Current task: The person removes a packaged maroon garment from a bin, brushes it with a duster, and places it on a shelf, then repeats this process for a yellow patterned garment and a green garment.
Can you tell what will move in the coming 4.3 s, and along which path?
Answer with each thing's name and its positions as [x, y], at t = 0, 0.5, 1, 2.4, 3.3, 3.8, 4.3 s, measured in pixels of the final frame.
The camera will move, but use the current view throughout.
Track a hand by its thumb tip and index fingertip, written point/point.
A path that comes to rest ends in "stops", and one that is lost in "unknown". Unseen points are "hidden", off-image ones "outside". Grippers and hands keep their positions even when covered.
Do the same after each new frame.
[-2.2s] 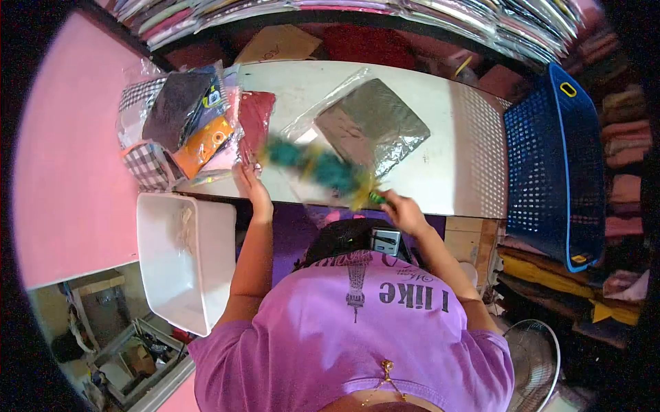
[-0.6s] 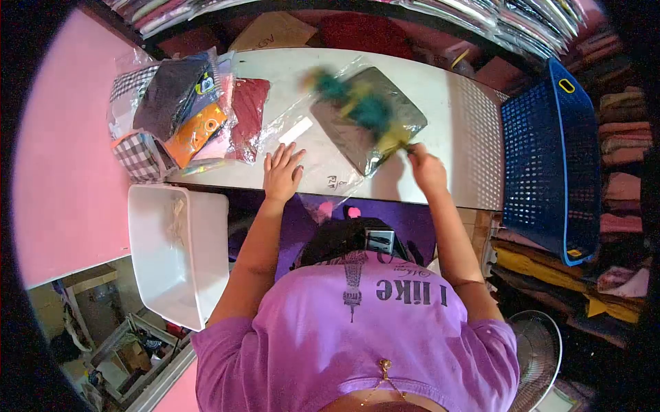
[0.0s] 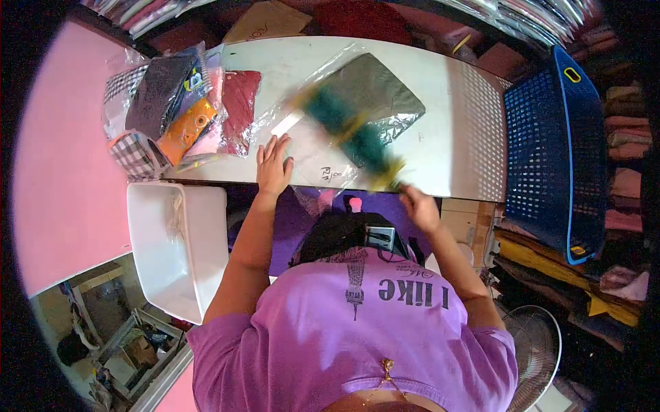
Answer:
green and yellow duster: [353, 137] [329, 162] [334, 128] [452, 104] [452, 104] [462, 110] [436, 131]
left hand: [290, 159]/[290, 142] [286, 160]/[288, 145] [283, 171]/[287, 152] [298, 173]/[317, 161] [313, 138]/[300, 134] [313, 137]/[308, 124] [312, 137]/[308, 125]
right hand: [405, 196]/[405, 185] [393, 198]/[393, 186] [390, 171]/[391, 162] [407, 179]/[402, 173] [447, 147]/[461, 136] [453, 166]/[462, 155] [429, 196]/[432, 181]

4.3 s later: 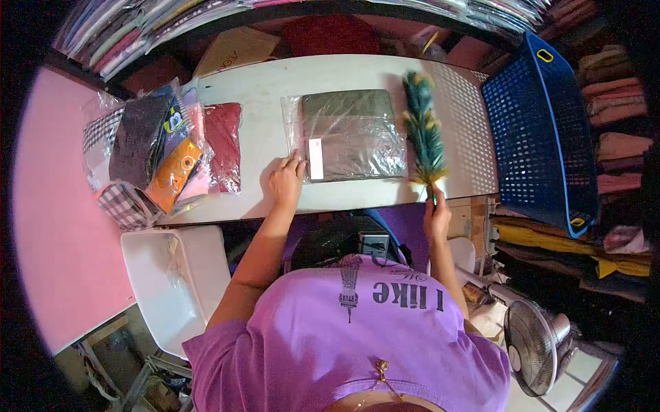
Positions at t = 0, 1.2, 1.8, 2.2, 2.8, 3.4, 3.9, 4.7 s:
green and yellow duster: [424, 137] [346, 127] [345, 132] [447, 97] [453, 103] stops
olive green garment in clear plastic bag: [350, 135] [350, 135] [350, 135] [350, 135] [346, 133] [340, 111] [330, 145] [327, 143]
left hand: [303, 164]/[297, 152] [370, 184]/[364, 161] [369, 185]/[363, 161] [363, 176]/[360, 155] [286, 167]/[307, 149] [293, 136]/[290, 121] [288, 127]/[277, 125] [295, 150]/[285, 137]
right hand: [429, 202]/[429, 187] [419, 151]/[412, 140] [431, 160]/[425, 149] [445, 159]/[447, 142] [395, 167]/[388, 154] [394, 110]/[393, 107] [370, 135]/[384, 124] [367, 144]/[370, 128]

